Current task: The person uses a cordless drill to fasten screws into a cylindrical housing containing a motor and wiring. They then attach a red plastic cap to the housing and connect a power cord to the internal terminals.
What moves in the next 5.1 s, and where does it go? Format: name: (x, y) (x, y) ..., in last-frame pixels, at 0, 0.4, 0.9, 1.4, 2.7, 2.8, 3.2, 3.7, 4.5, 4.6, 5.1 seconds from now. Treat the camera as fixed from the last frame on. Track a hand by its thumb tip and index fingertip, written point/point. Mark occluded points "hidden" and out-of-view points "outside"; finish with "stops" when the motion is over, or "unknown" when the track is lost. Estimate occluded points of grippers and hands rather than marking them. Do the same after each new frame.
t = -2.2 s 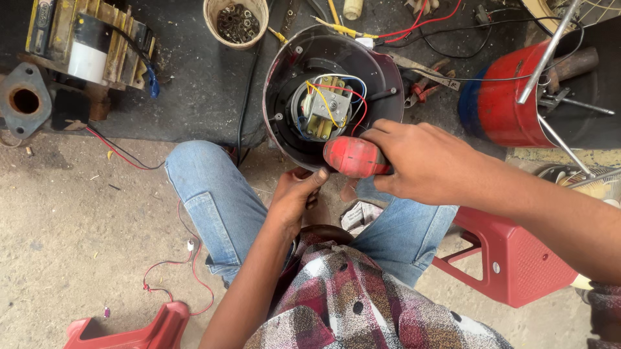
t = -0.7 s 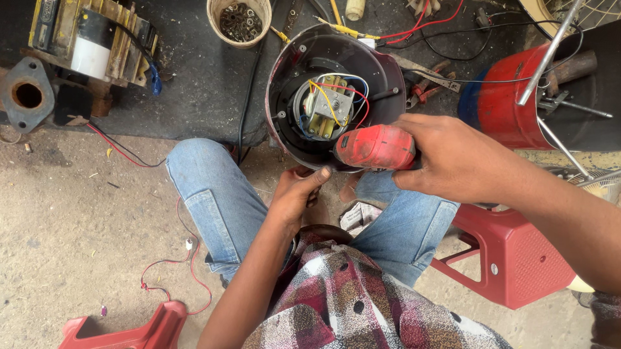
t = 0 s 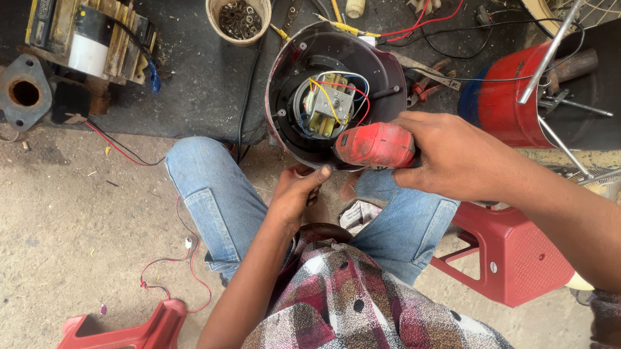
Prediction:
red cordless drill: (376, 146) (377, 147) (370, 145) (369, 145) (368, 153) (367, 154) (366, 154) (339, 168) (513, 90) (543, 90) (418, 111)
cylindrical housing with motor and wiring: (335, 95) (335, 95) (335, 95) (335, 95) (335, 95) (335, 96) (335, 97) (360, 120) (363, 87) (355, 102) (343, 140)
left hand: (330, 169)/(325, 172) (330, 169)/(326, 171) (330, 168)/(325, 172) (330, 169)/(325, 172) (326, 161)/(330, 165) (325, 160)/(331, 165) (327, 160)/(333, 170) (297, 133)/(311, 154) (316, 114)/(309, 113) (302, 127)/(295, 126) (290, 163)/(281, 136)
right hand: (397, 178)/(384, 137) (399, 177)/(381, 135) (392, 176)/(378, 131) (390, 176)/(381, 135) (384, 176)/(364, 134) (384, 177)/(362, 132) (381, 172)/(362, 138) (368, 178)/(337, 143) (490, 149)/(485, 116) (516, 148)/(519, 102) (422, 152)/(424, 109)

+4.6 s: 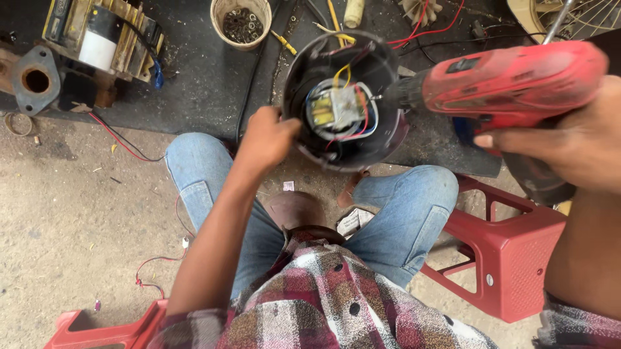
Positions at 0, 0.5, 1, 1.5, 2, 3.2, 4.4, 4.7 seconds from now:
red cordless drill: (509, 87) (399, 109) (389, 103) (396, 107) (391, 100) (392, 105) (381, 90) (415, 104)
cylindrical housing with motor and wiring: (344, 102) (332, 135) (325, 129) (319, 126) (319, 125) (314, 124) (330, 129) (336, 134)
left hand: (293, 124)/(288, 124) (279, 157)/(273, 132) (279, 157)/(266, 135) (279, 156)/(262, 130) (280, 156)/(264, 131) (279, 155)/(263, 130) (288, 163)/(279, 139) (300, 163)/(302, 156)
right hand: (487, 142)/(488, 99) (403, 148)/(406, 107) (388, 139)/(392, 105) (388, 137)/(391, 104) (390, 135)/(389, 102) (391, 135)/(392, 102) (389, 119)/(383, 90) (405, 142)/(408, 113)

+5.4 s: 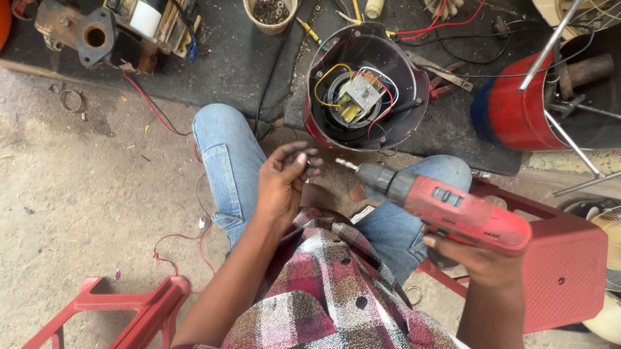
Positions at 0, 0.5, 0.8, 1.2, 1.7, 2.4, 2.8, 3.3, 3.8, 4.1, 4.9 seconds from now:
red cordless drill: (454, 213) (439, 212) (438, 210) (434, 226) (439, 206) (436, 210) (430, 221) (440, 211) (428, 151) (390, 120) (353, 95)
left hand: (303, 158)/(304, 145) (310, 157)/(316, 151) (317, 156)/(320, 152) (329, 158)/(329, 154) (320, 135)/(340, 134) (321, 145)/(324, 148) (329, 156)/(326, 160) (326, 144)/(333, 145) (292, 121)/(306, 131) (307, 131)/(301, 115) (335, 145)/(326, 126)
right hand: (432, 242)/(445, 218) (417, 241)/(429, 215) (418, 239)/(429, 212) (422, 239)/(436, 208) (417, 234)/(427, 211) (414, 236)/(424, 213) (416, 238)/(430, 204) (413, 235)/(423, 210) (408, 186)/(419, 147) (378, 160)/(384, 135) (354, 128)/(354, 100)

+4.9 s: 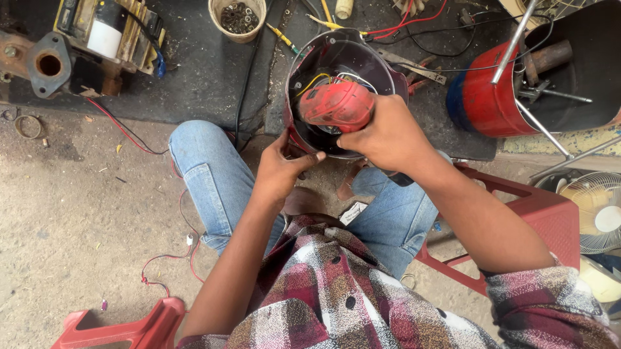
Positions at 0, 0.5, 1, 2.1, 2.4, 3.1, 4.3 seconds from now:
red cordless drill: (337, 107) (337, 104) (330, 102) (323, 98) (321, 99) (487, 97) (472, 178)
cylindrical housing with motor and wiring: (346, 95) (346, 94) (346, 95) (345, 91) (344, 90) (346, 90) (359, 76)
left hand: (322, 156)/(310, 136) (323, 157)/(313, 136) (322, 157)/(311, 137) (323, 154)/(317, 136) (325, 153)/(319, 135) (288, 107)/(294, 70) (302, 87)/(293, 69)
right hand: (341, 140)/(338, 112) (341, 138)/(340, 112) (340, 131)/(340, 107) (342, 124)/(322, 85) (341, 124)/(322, 84) (455, 148)/(482, 84) (489, 226)/(440, 156)

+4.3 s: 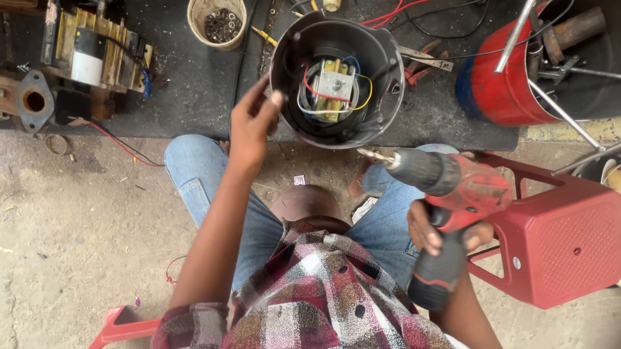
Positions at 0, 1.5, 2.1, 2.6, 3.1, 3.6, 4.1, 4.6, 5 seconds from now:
red cordless drill: (456, 194) (422, 222) (429, 204) (419, 155) (362, 116) (330, 98) (320, 90) (320, 89) (316, 93)
left hand: (276, 99)/(269, 79) (290, 170)/(290, 168) (283, 149)/(314, 143) (241, 117)/(250, 117) (264, 103)/(263, 96) (268, 96)/(270, 93) stops
right hand: (476, 247)/(420, 169) (404, 265)/(419, 197) (411, 249)/(432, 173) (407, 207)/(415, 118) (361, 165)/(345, 89) (338, 142)/(310, 71) (330, 133)/(298, 70) stops

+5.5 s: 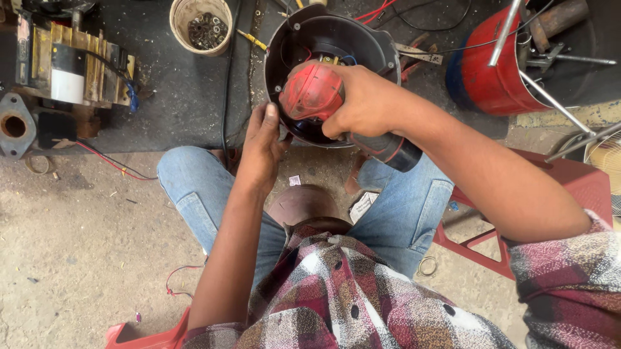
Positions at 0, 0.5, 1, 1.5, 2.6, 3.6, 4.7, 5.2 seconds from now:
red cordless drill: (312, 94) (309, 99) (308, 96) (307, 94) (380, 95) (396, 99) stops
cylindrical housing with motor and wiring: (332, 78) (332, 79) (332, 81) (334, 98) (304, 98) (317, 85) stops
small plastic cap piece with round knob: hidden hidden hidden hidden hidden hidden outside (317, 212)
left hand: (268, 106)/(280, 96) (268, 107)/(282, 101) (270, 107)/(284, 99) (306, 131)/(285, 108) (250, 119)/(253, 97) (270, 148)/(251, 143) outside (306, 250)/(302, 263)
right hand: (330, 131)/(298, 88) (325, 136)/(292, 88) (330, 135)/(301, 97) (319, 145)/(301, 120) (396, 125)/(390, 89) (338, 184)/(339, 159) (336, 180)/(339, 160) (355, 209)/(322, 187)

